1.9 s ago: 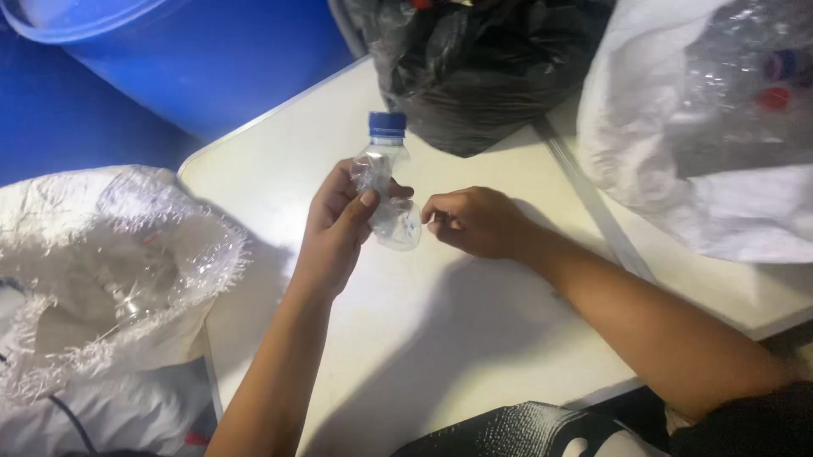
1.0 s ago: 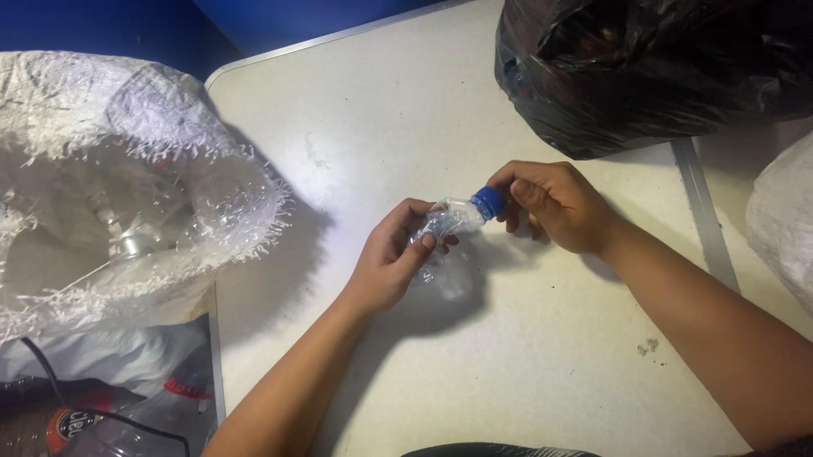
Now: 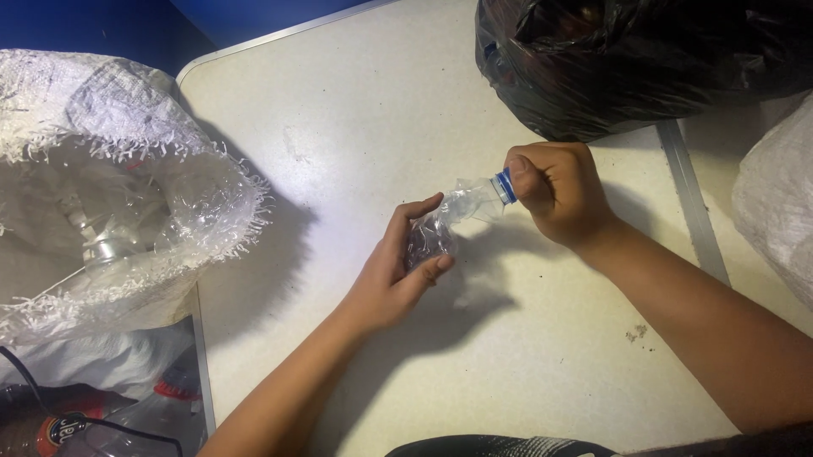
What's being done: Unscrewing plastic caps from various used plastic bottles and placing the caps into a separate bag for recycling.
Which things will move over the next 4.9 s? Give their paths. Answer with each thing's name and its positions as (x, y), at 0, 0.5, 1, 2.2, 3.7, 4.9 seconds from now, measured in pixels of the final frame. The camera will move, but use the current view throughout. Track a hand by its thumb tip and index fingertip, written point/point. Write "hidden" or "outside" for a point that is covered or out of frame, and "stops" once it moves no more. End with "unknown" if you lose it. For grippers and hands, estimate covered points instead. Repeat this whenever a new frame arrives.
crumpled clear bottle with blue neck ring: (448, 218) (429, 216) (400, 175) (401, 188) (362, 153) (410, 180)
blue bottle cap: (509, 185) (506, 157) (471, 172) (473, 170) hidden hidden
left hand: (449, 251)/(441, 199) (379, 200)/(424, 230) (394, 212)/(372, 162) (400, 211)/(363, 188) (386, 188)/(362, 166) (395, 191)/(426, 172)
right hand: (514, 159)/(530, 191) (501, 189)/(501, 152) (474, 211)/(468, 152) (468, 227)/(471, 140) (402, 203)/(402, 173) (398, 149)/(384, 150)

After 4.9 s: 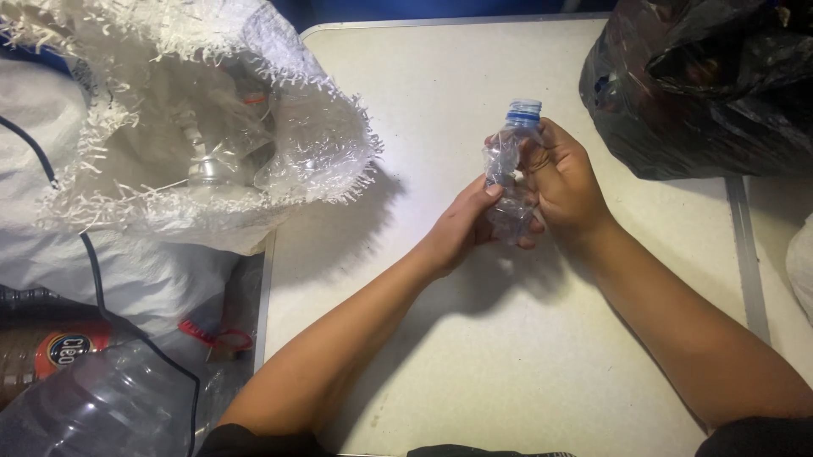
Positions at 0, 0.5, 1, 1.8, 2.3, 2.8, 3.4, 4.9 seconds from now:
crumpled clear bottle with blue neck ring: (513, 175) (499, 177) (556, 165) (568, 177) (561, 177) (516, 137) (275, 138) (274, 147)
left hand: (495, 181)/(522, 174) (474, 183)/(503, 209) (525, 234)/(544, 202) (489, 202)/(517, 241) (521, 231)/(499, 219) (506, 205)/(478, 195) (499, 215)/(491, 186) (517, 228)/(514, 218)
right hand: (524, 142)/(498, 142) (556, 151)/(521, 129) (569, 136)/(548, 144) (634, 124)/(597, 128) (609, 139)/(574, 141) (522, 185)/(504, 142) (290, 186)/(290, 126) outside

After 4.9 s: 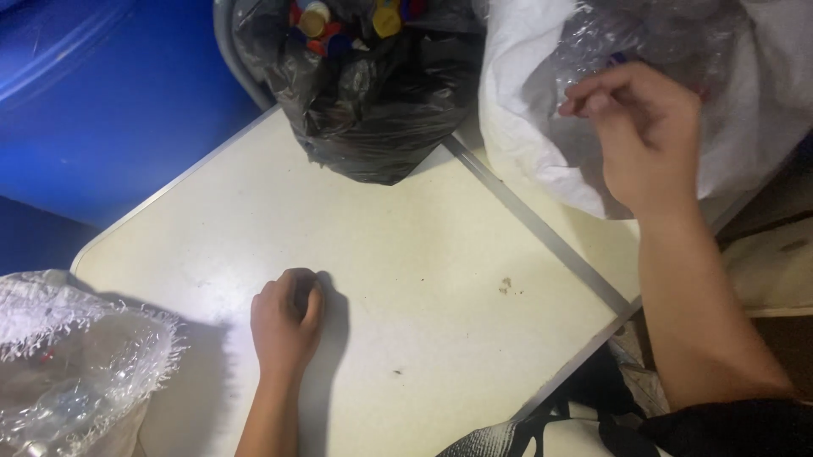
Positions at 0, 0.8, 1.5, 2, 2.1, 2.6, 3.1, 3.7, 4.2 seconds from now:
crumpled clear bottle with pink neck ring: (588, 47) (588, 47) (623, 43) (642, 69) (648, 77) (622, 170) (550, 91) (261, 272) (295, 273)
blue bottle cap: (617, 60) (617, 60) (686, 45) (765, 27) (645, 142) (630, 222) (506, 206) (214, 220) (339, 227)
left hand: (316, 286)/(310, 280) (316, 287)/(311, 280) (317, 286)/(312, 279) (316, 288)/(309, 279) (317, 285)/(310, 275) (315, 287)/(309, 279) (327, 293)/(321, 279) (294, 288)/(273, 257) (303, 305)/(278, 268)
right hand: (586, 103)/(574, 103) (537, 131)/(538, 63) (582, 107)/(601, 71) (726, 26)/outside (707, 36)/outside (594, 145)/(619, 83) (576, 97)/(625, 37) (351, 310)/(328, 301) (352, 219)/(344, 219)

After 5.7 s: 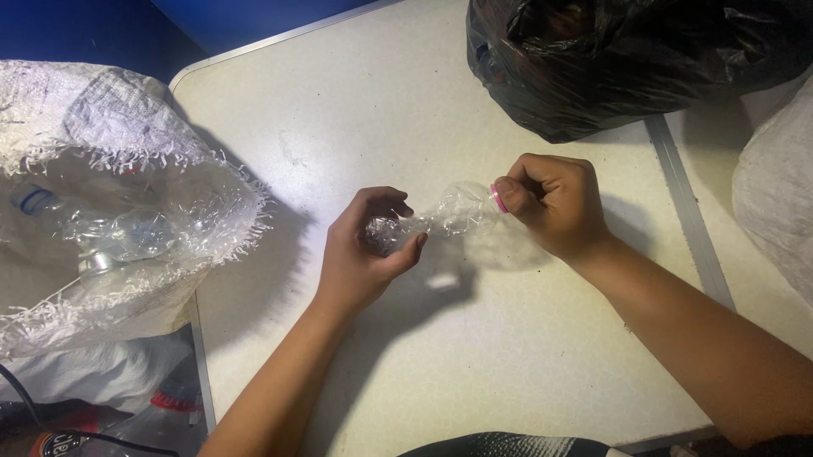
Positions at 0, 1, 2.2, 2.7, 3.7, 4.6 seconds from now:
crumpled clear bottle with pink neck ring: (434, 221) (398, 234) (351, 185) (426, 195) (426, 195) (417, 151)
blue bottle cap: (507, 196) (459, 208) (478, 187) (480, 188) hidden hidden
left hand: (429, 240)/(404, 199) (439, 239)/(429, 192) (332, 199)/(358, 174) (375, 202)/(369, 183) (385, 204)/(382, 194) (422, 217)/(402, 217)
right hand: (494, 188)/(512, 204) (460, 227)/(454, 204) (484, 216)/(475, 170) (485, 210)/(477, 177) outside (444, 207)/(453, 167)

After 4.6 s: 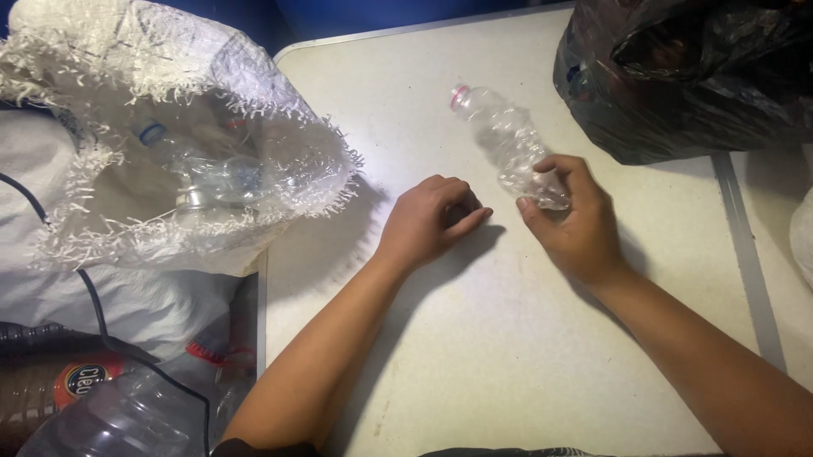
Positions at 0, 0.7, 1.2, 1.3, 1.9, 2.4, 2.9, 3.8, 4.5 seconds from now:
crumpled clear bottle with pink neck ring: (511, 146) (236, 152) hidden hidden hidden hidden hidden hidden hidden
left hand: (486, 213)/(465, 210) (477, 211)/(462, 209) (485, 207)/(471, 209) (486, 208)/(475, 208) (482, 205)/(474, 204) (484, 207)/(478, 204) (483, 208)/(476, 204) (486, 203)/(480, 198) (490, 205)/(487, 200)
right hand: (514, 207)/(530, 171) (290, 179)/(261, 140) (577, 201)/(571, 199) (577, 200)/(570, 195) (570, 203)/(562, 201) (564, 211)/(559, 208) (562, 221)/(555, 215) outside outside

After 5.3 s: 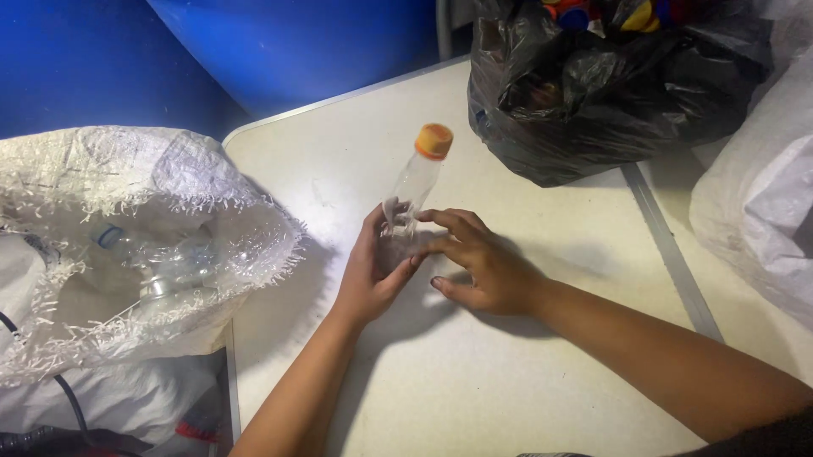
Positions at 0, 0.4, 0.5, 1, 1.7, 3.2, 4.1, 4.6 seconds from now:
clear bottle with orange neck ring: (408, 206) (383, 208) (395, 205) (412, 216) (436, 237) (447, 241) (418, 241) (420, 238)
orange bottle cap: (434, 140) (388, 138) (420, 138) (484, 176) (511, 212) (517, 213) (490, 197) (492, 205)
left hand: (418, 261)/(401, 207) (398, 253)/(384, 205) (398, 248)/(380, 207) (388, 245)/(371, 218) (407, 257)/(397, 239) (407, 249)/(411, 255) (374, 237)/(403, 240) (373, 242)/(392, 237)
right hand: (437, 283)/(429, 251) (449, 279)/(437, 265) (451, 268)/(442, 257) (523, 172)/(489, 187) (513, 187)/(530, 226) (518, 187)/(535, 228) (491, 205)/(483, 186) (497, 216)/(485, 196)

